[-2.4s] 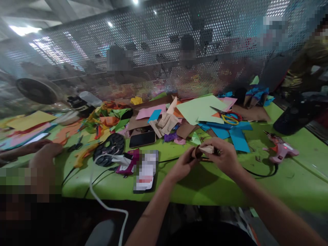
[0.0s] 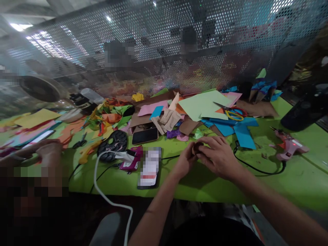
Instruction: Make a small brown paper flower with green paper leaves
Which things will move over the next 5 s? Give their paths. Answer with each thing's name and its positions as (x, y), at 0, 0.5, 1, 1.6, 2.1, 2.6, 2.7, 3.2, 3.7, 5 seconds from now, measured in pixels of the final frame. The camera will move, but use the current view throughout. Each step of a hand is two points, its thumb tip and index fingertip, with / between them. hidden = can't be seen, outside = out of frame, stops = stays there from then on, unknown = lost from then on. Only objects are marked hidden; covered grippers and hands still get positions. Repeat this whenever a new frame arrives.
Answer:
small brown paper cone: (197, 148) (195, 147) (195, 148) (196, 150) (194, 148) (197, 149) (199, 150) (201, 152) (196, 149) (181, 143)
creased tan paper piece: (171, 120) (171, 120) (171, 120) (171, 120) (171, 120) (171, 120) (171, 120) (171, 120) (171, 120) (180, 122)
right hand: (199, 154)/(196, 150) (199, 158)/(195, 153) (199, 159)/(195, 154) (195, 161)/(196, 156) (198, 158)/(197, 155) (201, 148)/(199, 150) (203, 148)/(202, 152) (205, 149)/(205, 156) (195, 159)/(198, 158) (181, 120)/(184, 123)

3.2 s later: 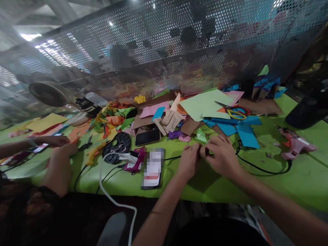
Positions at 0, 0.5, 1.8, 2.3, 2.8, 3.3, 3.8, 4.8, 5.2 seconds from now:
small brown paper cone: (203, 152) (198, 149) (183, 144) stops
creased tan paper piece: (173, 120) (173, 120) (180, 123) (207, 179) (206, 178) (203, 175) (204, 176) (207, 175) (209, 175)
left hand: (199, 155)/(202, 152) (196, 155)/(199, 149) (174, 140)/(165, 133) (193, 176)/(204, 172) (200, 197)/(209, 183) (194, 187)/(194, 189) (193, 187)/(198, 183) (195, 176)/(194, 175) (198, 181)/(199, 177)
right hand: (207, 149)/(207, 155) (198, 159)/(200, 158) (182, 120)/(186, 123) (219, 178)/(206, 174) (225, 185)/(217, 185) (218, 178)/(218, 180) (221, 178)/(215, 177) (219, 173)/(218, 172) (220, 180)/(215, 176)

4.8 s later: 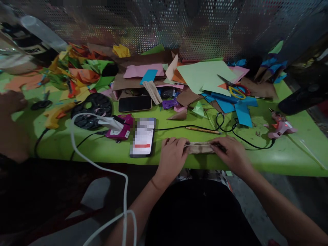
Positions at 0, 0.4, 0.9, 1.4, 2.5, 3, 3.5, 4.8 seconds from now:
small brown paper cone: (179, 115) (179, 115) (179, 115) (179, 115) (181, 113) (186, 107) (192, 112) (192, 112)
creased tan paper piece: (200, 148) (202, 147) (199, 145) (201, 149) (212, 93) (218, 96) (205, 112) (195, 109)
left hand: (189, 147)/(188, 146) (191, 152)/(193, 149) (191, 146)/(191, 140) (193, 150)/(194, 148) (179, 120)/(179, 112) (182, 113)/(185, 108) (194, 119)/(196, 112) (193, 119)/(193, 113)
right hand: (212, 146)/(211, 145) (212, 152)/(208, 149) (208, 144)/(208, 142) (207, 149)/(207, 146) (209, 95)/(212, 96) (215, 98)/(216, 98) (205, 114)/(199, 112) (198, 112)/(198, 110)

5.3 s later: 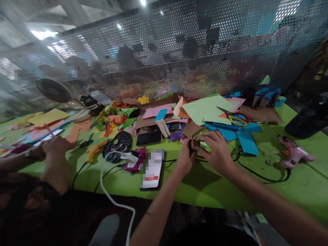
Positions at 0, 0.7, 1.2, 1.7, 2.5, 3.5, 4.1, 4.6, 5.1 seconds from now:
right hand: (197, 145)/(195, 140) (197, 147)/(193, 144) (201, 143)/(198, 140) (198, 145)/(197, 148) (198, 147)/(195, 147) (200, 149)/(192, 142) (201, 151)/(190, 144) (201, 152)/(191, 150) (202, 149)/(190, 143)

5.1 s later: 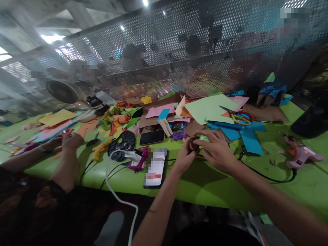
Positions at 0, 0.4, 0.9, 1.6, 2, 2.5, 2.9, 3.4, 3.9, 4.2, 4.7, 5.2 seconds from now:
right hand: (204, 148)/(192, 142) (204, 149)/(190, 143) (205, 150)/(194, 147) (204, 149)/(191, 144) (203, 152)/(190, 145) (203, 149)/(190, 140) (202, 148)/(190, 142) (206, 138)/(199, 132) (205, 145)/(196, 140) (206, 148)/(195, 144) (204, 152)/(194, 150) (205, 153)/(193, 147)

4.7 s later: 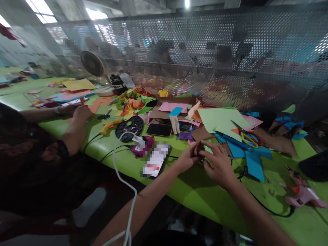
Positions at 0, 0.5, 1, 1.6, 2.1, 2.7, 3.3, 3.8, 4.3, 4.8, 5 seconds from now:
small brown paper cone: (199, 150) (199, 153) (199, 150) (201, 149) (202, 147) (199, 147) (202, 146) (202, 150) (190, 141) (195, 142) (198, 143)
left hand: (206, 158)/(205, 146) (207, 161)/(207, 148) (206, 156)/(205, 147) (204, 158)/(205, 146) (203, 152)/(208, 146) (203, 150)/(206, 147) (202, 148)/(208, 146) (204, 152)/(207, 150) (195, 143)/(192, 138) (199, 146)/(197, 141) (200, 149)/(199, 141)
right hand: (207, 160)/(198, 154) (208, 161)/(198, 151) (209, 159)/(200, 149) (210, 155)/(206, 143) (208, 153)/(208, 142) (207, 154)/(207, 143) (207, 153)/(207, 142) (204, 157)/(203, 150) (217, 147)/(217, 137) (211, 150)/(211, 140) (214, 151)/(211, 149)

